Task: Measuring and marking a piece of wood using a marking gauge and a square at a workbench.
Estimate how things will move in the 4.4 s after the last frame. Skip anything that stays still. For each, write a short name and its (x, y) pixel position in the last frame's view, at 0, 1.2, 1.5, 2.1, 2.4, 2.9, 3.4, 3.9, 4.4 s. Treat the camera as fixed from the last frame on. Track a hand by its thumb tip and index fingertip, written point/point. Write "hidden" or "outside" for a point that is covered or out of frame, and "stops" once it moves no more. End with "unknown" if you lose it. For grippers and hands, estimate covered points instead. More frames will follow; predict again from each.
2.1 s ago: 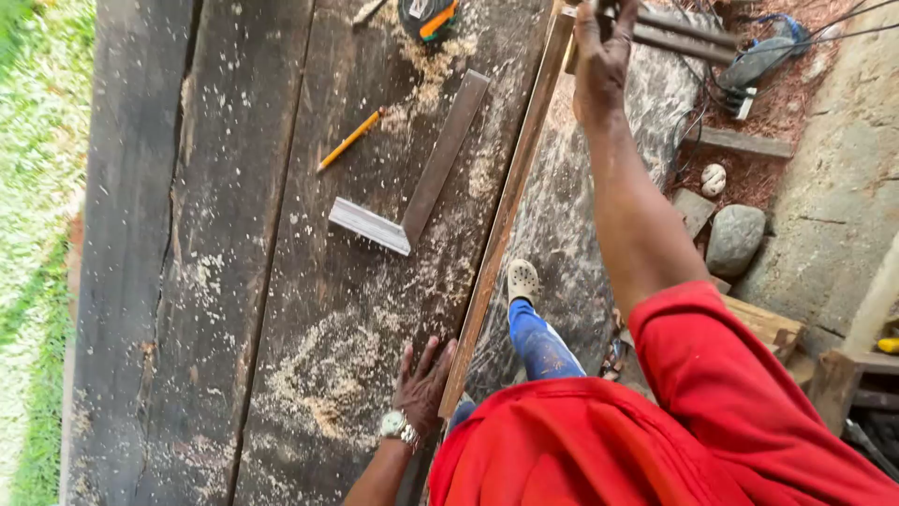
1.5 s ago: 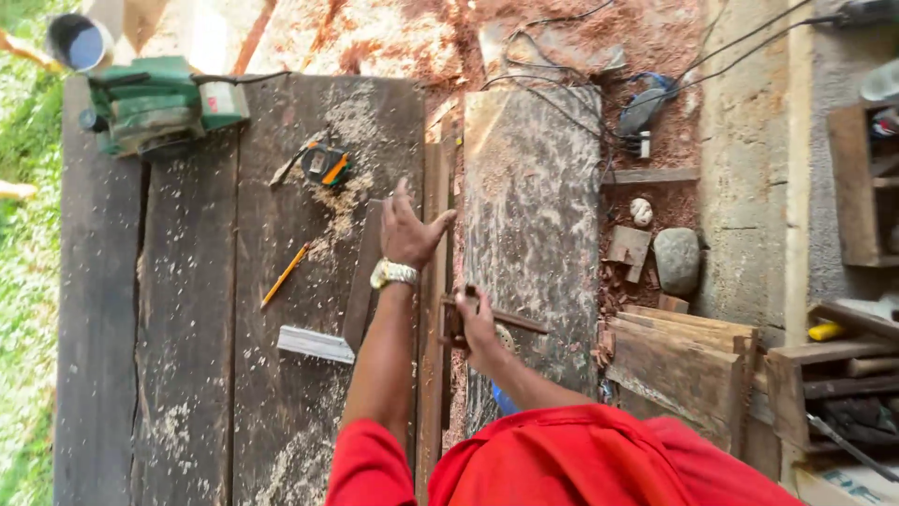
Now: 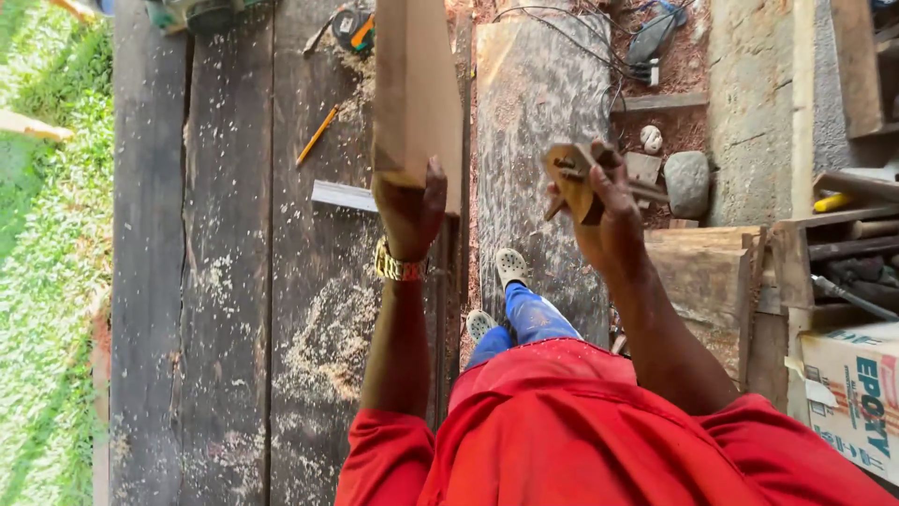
long wooden board: (417, 91) (448, 2) outside outside outside outside outside stops
wooden marking gauge with two rods: (583, 183) (460, 84) (465, 29) outside outside (454, 67) (436, 33) outside outside
left hand: (431, 185)/(422, 184) (450, 85)/outside (437, 91)/outside (426, 105)/outside (428, 99)/outside (443, 86)/outside (445, 85)/outside (427, 119)/(369, 7) (426, 119)/(363, 9)
right hand: (597, 167)/(593, 143) (433, 87)/(454, 25) (427, 20)/outside outside outside (420, 71)/outside (405, 68)/outside outside outside

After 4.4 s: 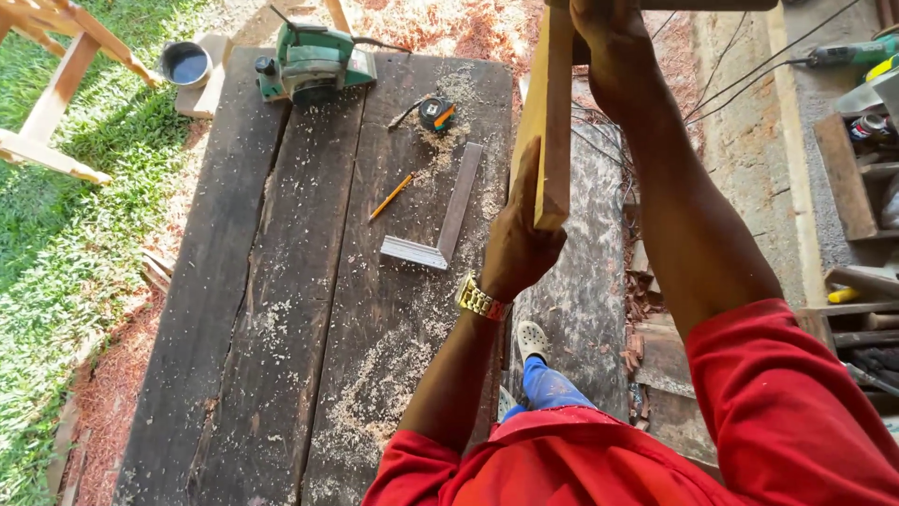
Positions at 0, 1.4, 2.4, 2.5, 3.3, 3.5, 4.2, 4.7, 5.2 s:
long wooden board: (545, 112) (541, 118) (530, 163) (530, 165) (566, 100) (542, 158) (510, 290) (506, 305) (507, 306)
wooden marking gauge with two rods: (590, 11) (604, 125) (568, 239) (567, 255) (547, 190) (554, 225) (546, 348) (525, 377) (523, 382)
right hand: (582, 6)/outside (571, 133)/(598, 90) (557, 211)/(572, 204) (557, 227)/(570, 220) (549, 173)/(546, 171) (551, 216)/(551, 209) (542, 355)/(548, 326) (508, 384)/(519, 360) (506, 388)/(517, 368)

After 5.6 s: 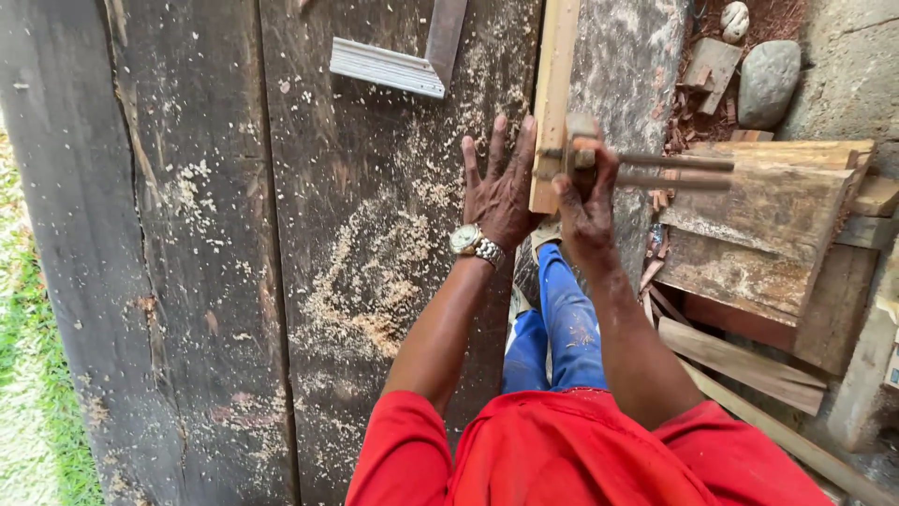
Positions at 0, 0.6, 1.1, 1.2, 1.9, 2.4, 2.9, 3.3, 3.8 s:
long wooden board: (555, 84) (559, 28) (554, 58) (555, 70) (552, 110) (555, 100) (556, 72) (555, 21) outside
wooden marking gauge with two rods: (590, 162) outside outside (611, 1) (587, 224) (583, 203) (607, 14) outside outside
left hand: (551, 206)/(533, 124) (543, 197)/(530, 119) (538, 192)/(527, 119) (547, 201)/(526, 119) (546, 221)/(530, 133) (552, 201)/(531, 128) (538, 204)/(531, 129) (537, 192)/(526, 113) (522, 184)/(531, 101)
right hand: (559, 177)/(581, 147) outside outside (576, 18)/outside (568, 236)/(582, 208) (549, 229)/(572, 194) (568, 39)/outside outside outside

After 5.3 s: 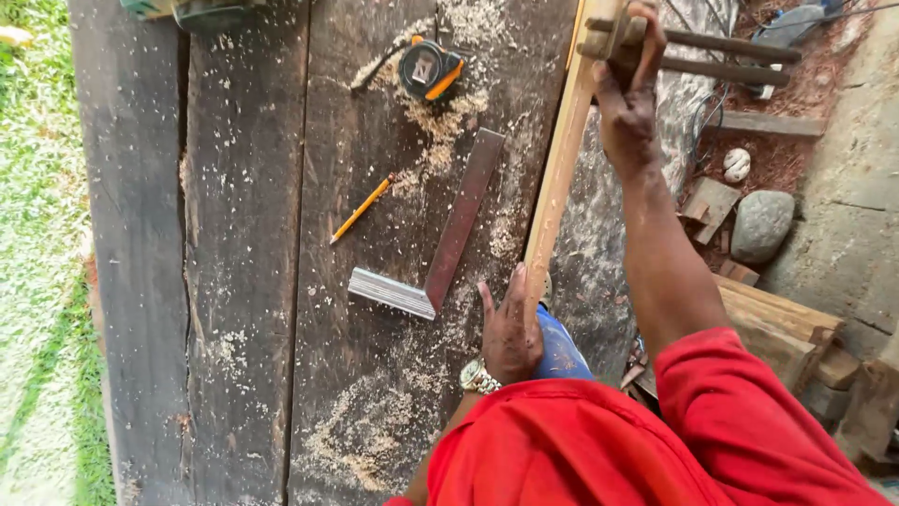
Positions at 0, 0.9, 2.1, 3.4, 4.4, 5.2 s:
long wooden board: (565, 148) (561, 160) (556, 185) (694, 462) (768, 430) (755, 416)
wooden marking gauge with two rods: (635, 45) (632, 48) (558, 289) outside outside outside
left hand: (530, 323)/(517, 270) (527, 333)/(513, 285) (568, 118)/(547, 30) (632, 454)/(657, 494) (645, 447)/(711, 468) (646, 440)/(701, 456)
right hand: (594, 64)/(635, 22) (589, 71)/(627, 29) (549, 280)/(546, 260) outside outside outside

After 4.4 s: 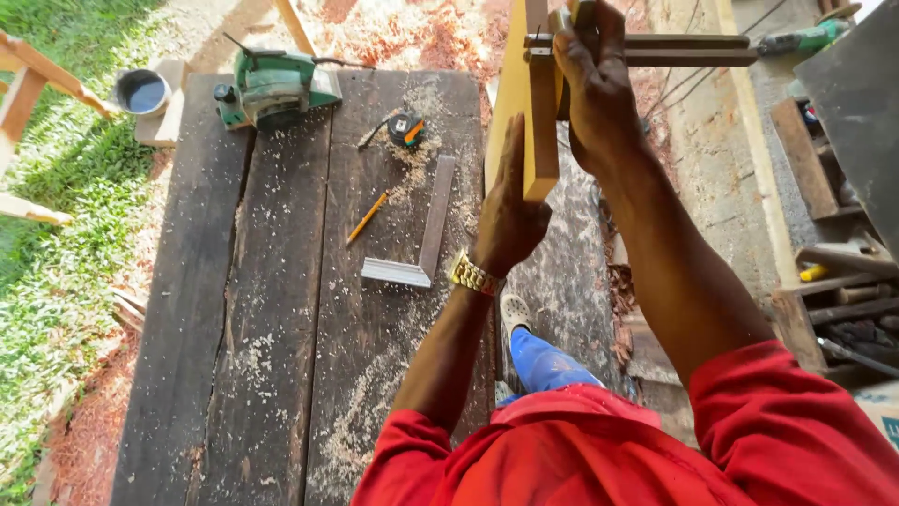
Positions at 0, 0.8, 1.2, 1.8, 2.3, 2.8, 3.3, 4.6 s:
long wooden board: (527, 98) (523, 99) (521, 97) (521, 95) (517, 100) (523, 123) stops
wooden marking gauge with two rods: (587, 51) (576, 16) (584, 135) (571, 1) outside (581, 65) (586, 185) (565, 54)
left hand: (531, 204)/(512, 116) (531, 201)/(507, 113) (540, 191)/(506, 108) (530, 211)/(504, 123) (534, 214)/(501, 127) (535, 214)/(507, 129) (538, 207)/(505, 131) (536, 220)/(509, 138)
right hand: (563, 37)/(575, 4) (553, 16)/outside (557, 154)/(581, 98) (542, 14)/outside outside (552, 88)/(570, 38) (565, 220)/(587, 162) (558, 27)/(546, 22)

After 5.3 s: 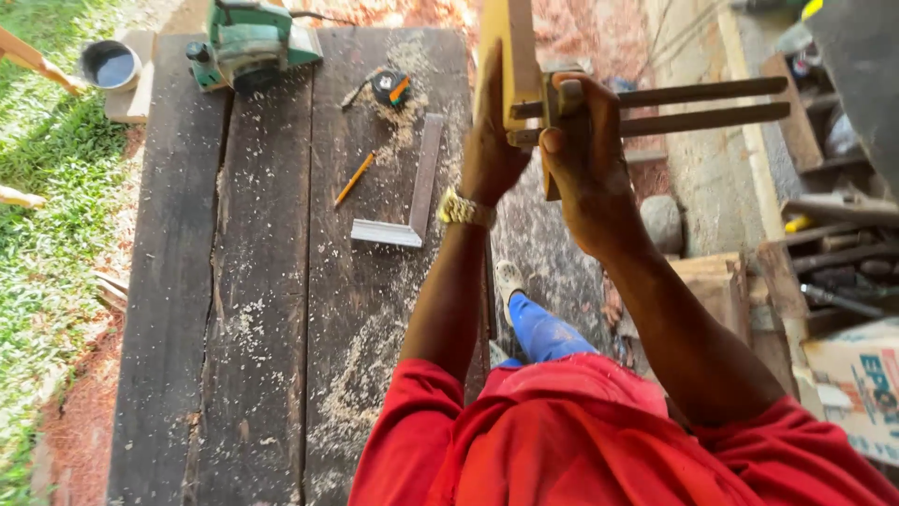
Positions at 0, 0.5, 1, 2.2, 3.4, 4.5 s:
long wooden board: (508, 63) (511, 52) (512, 26) (508, 37) (502, 44) (493, 50)
wooden marking gauge with two rods: (576, 119) (571, 97) (571, 43) outside outside outside
left hand: (529, 131)/(492, 53) (531, 139)/(489, 54) (526, 142)/(491, 49) (514, 143)/(485, 51) (515, 154)/(485, 65) (509, 167)/(478, 77)
right hand: (553, 129)/(570, 79) (558, 104)/(577, 56) (545, 50)/outside outside outside outside

